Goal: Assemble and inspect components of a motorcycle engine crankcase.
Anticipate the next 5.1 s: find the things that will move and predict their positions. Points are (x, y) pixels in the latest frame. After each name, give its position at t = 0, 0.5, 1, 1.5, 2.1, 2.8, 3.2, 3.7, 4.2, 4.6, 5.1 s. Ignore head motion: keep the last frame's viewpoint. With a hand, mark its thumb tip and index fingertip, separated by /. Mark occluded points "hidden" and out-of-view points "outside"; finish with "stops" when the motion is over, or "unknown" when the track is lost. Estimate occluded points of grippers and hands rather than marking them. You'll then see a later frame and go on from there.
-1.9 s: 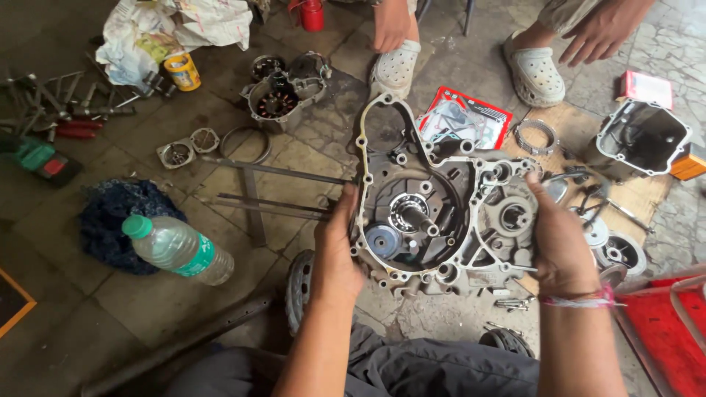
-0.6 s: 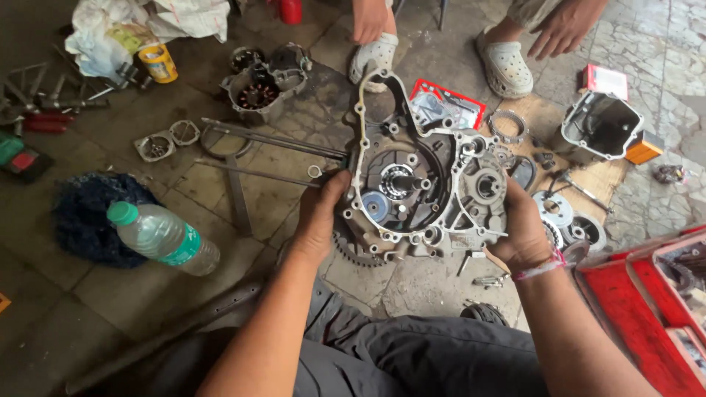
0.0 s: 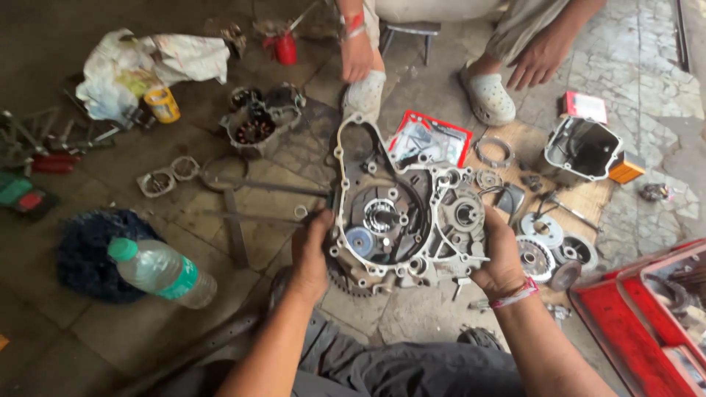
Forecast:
metal engine crankcase: (399, 214) (400, 213) (387, 223) (385, 220) (385, 219) (382, 221) (379, 232) (382, 234) (379, 235) stops
left hand: (324, 213)/(336, 204) (321, 209)/(337, 209) (309, 221)/(326, 224) (310, 218)/(328, 221) (314, 218)/(327, 221) (307, 218)/(317, 215) (308, 222)/(304, 212) (306, 223)/(301, 213) (304, 224)/(300, 220) (301, 223)/(299, 220) (304, 222)/(300, 213)
right hand: (481, 206)/(458, 203) (478, 209)/(455, 205) (463, 214)/(442, 211) (462, 212)/(440, 210) (474, 210)/(450, 214) (498, 304)/(489, 280) (462, 282)/(465, 274) (484, 261)/(478, 262) (493, 305)/(489, 287) (492, 303)/(492, 299) (490, 306)/(494, 296)

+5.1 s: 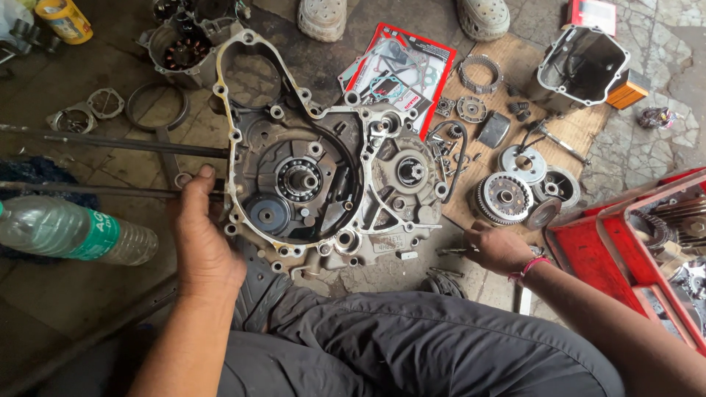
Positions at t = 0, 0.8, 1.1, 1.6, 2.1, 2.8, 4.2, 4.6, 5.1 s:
metal engine crankcase: (327, 179) (327, 169) (331, 165) (325, 166) (320, 162) (338, 165) stops
bunch of long steel bolts: (455, 251) (454, 250) (448, 251) (448, 248) (442, 242) (424, 319) (382, 323) (373, 341) (369, 366)
left hand: (204, 174)/(202, 162) (198, 159)/(229, 134) (194, 158)/(227, 141) (187, 152)/(216, 138) (161, 167)/(174, 156) (457, 314)/(428, 274) (376, 291)/(399, 297) (348, 294)/(376, 307) (363, 304)/(371, 325)
right hand: (464, 256)/(470, 245) (457, 267)/(459, 245) (452, 265)/(455, 247) (453, 262)/(460, 249) (458, 259)/(459, 251) (450, 357)/(436, 331) (381, 312)/(394, 300) (412, 302)/(405, 287) (426, 322)/(421, 305)

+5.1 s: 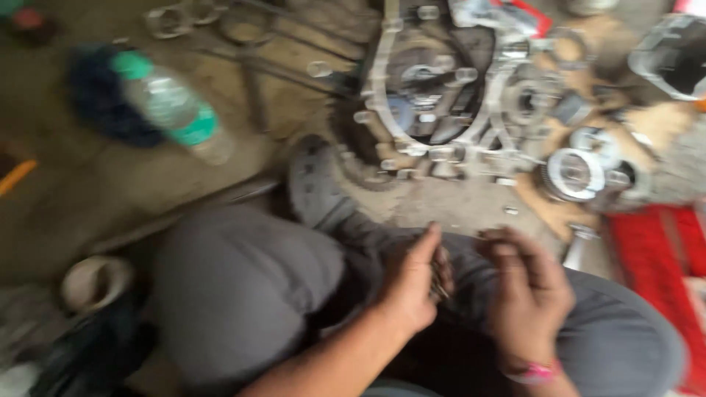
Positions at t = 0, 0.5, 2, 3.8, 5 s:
bunch of long steel bolts: (438, 281) hidden hidden hidden (385, 254)
dark grey cleaning rag: (94, 353) (94, 353) (453, 288) (417, 275) (422, 282)
left hand: (437, 231)/(440, 251) (81, 291)/(69, 295) (401, 239)/(421, 249) unknown
right hand: (502, 249)/(500, 234) (504, 224)/(500, 225) (478, 312)/(477, 282) (425, 292)/(437, 261) (422, 309)/(432, 286)

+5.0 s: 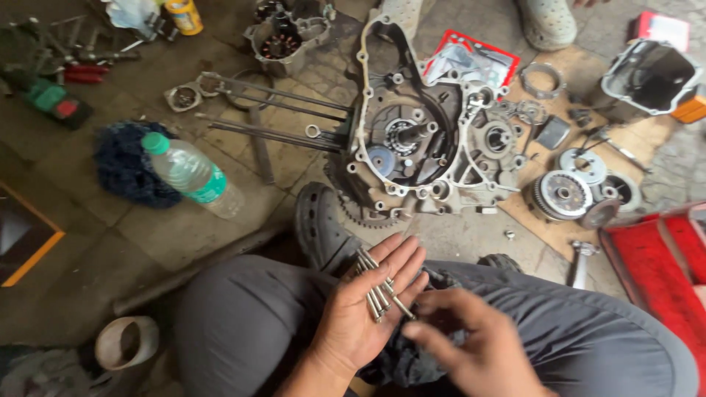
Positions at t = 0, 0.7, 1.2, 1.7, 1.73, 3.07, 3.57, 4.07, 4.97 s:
bunch of long steel bolts: (377, 285) (390, 300) (380, 310) (391, 277) (392, 276) (401, 308) (398, 316) (394, 309) (378, 311)
dark grey cleaning rag: (414, 347) (414, 347) (414, 347) (414, 347) (414, 347) (414, 347) (404, 293) (411, 294) (430, 356)
left hand: (376, 262)/(401, 235) (373, 263)/(422, 262) (386, 270)/(388, 293) (409, 270)/(410, 290) (410, 270)/(410, 290) (421, 309)/(401, 284) (427, 308)/(411, 297) (412, 300)/(414, 318) (382, 274)/(392, 286)
right hand: (418, 332)/(426, 310) (407, 323)/(415, 311) (578, 263)/(569, 263) (565, 275)/(561, 265) (560, 276)/(557, 267) unknown

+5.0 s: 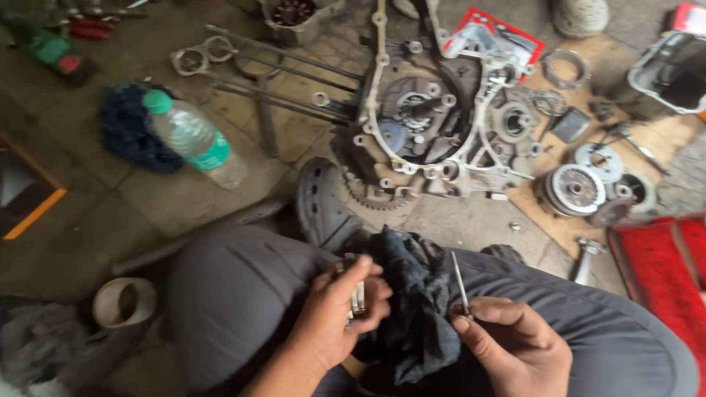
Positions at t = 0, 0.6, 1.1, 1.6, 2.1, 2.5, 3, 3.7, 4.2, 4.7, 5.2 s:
bunch of long steel bolts: (356, 296) (370, 288) (375, 285) (412, 271) (414, 239) (414, 238) (415, 240) (415, 245) stops
single long steel bolt: (460, 285) hidden hidden hidden (524, 142) (518, 132) (513, 137) hidden hidden hidden hidden
left hand: (362, 258)/(372, 270) (336, 248)/(398, 252) (337, 250)/(403, 253) (370, 221)/(440, 239) (371, 193)/(440, 210) (372, 193)/(439, 210) (376, 195)/(440, 213) (366, 196)/(439, 212) (366, 199)/(435, 215) (368, 204)/(431, 213) (373, 206)/(433, 217)
right hand: (465, 326)/(475, 320) (400, 315)/(404, 301) (388, 315)/(392, 292) (512, 267)/(503, 262) (551, 149)/(543, 150) (548, 131)/(543, 131) (524, 133)/(523, 132) (412, 310)/(410, 285) (462, 271)/(467, 262) (472, 39)/(460, 45) (461, 37)/(454, 36)

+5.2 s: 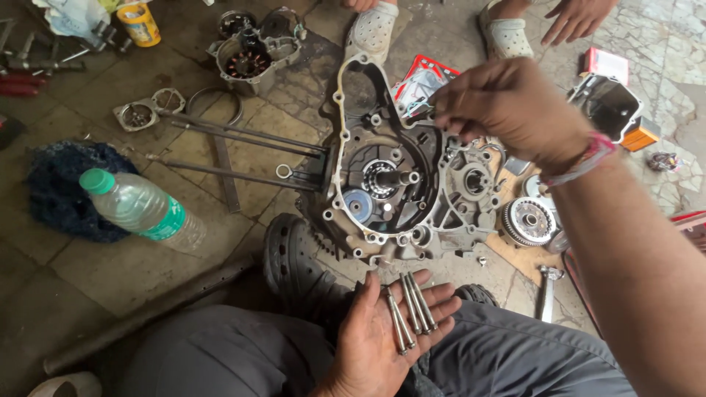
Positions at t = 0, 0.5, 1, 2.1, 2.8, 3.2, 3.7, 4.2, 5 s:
single long steel bolt: (419, 108) (422, 108) (405, 119) hidden hidden hidden hidden hidden hidden
single long steel bolt: hidden hidden hidden hidden hidden (412, 327) (455, 324) (439, 265) hidden
left hand: (367, 272)/(429, 276) (365, 272)/(426, 274) (365, 277)/(426, 279) (355, 275)/(429, 275) (348, 276)/(433, 275) (354, 277)/(433, 274) (361, 278)/(426, 278) stops
right hand: (451, 101)/(442, 97) (458, 92)/(450, 92) (422, 129)/(415, 119) (433, 380)/(437, 348) (417, 372)/(418, 344) (431, 375)/(437, 358) (484, 334)/(474, 317) (476, 290)/(464, 275) (426, 354)/(417, 333)

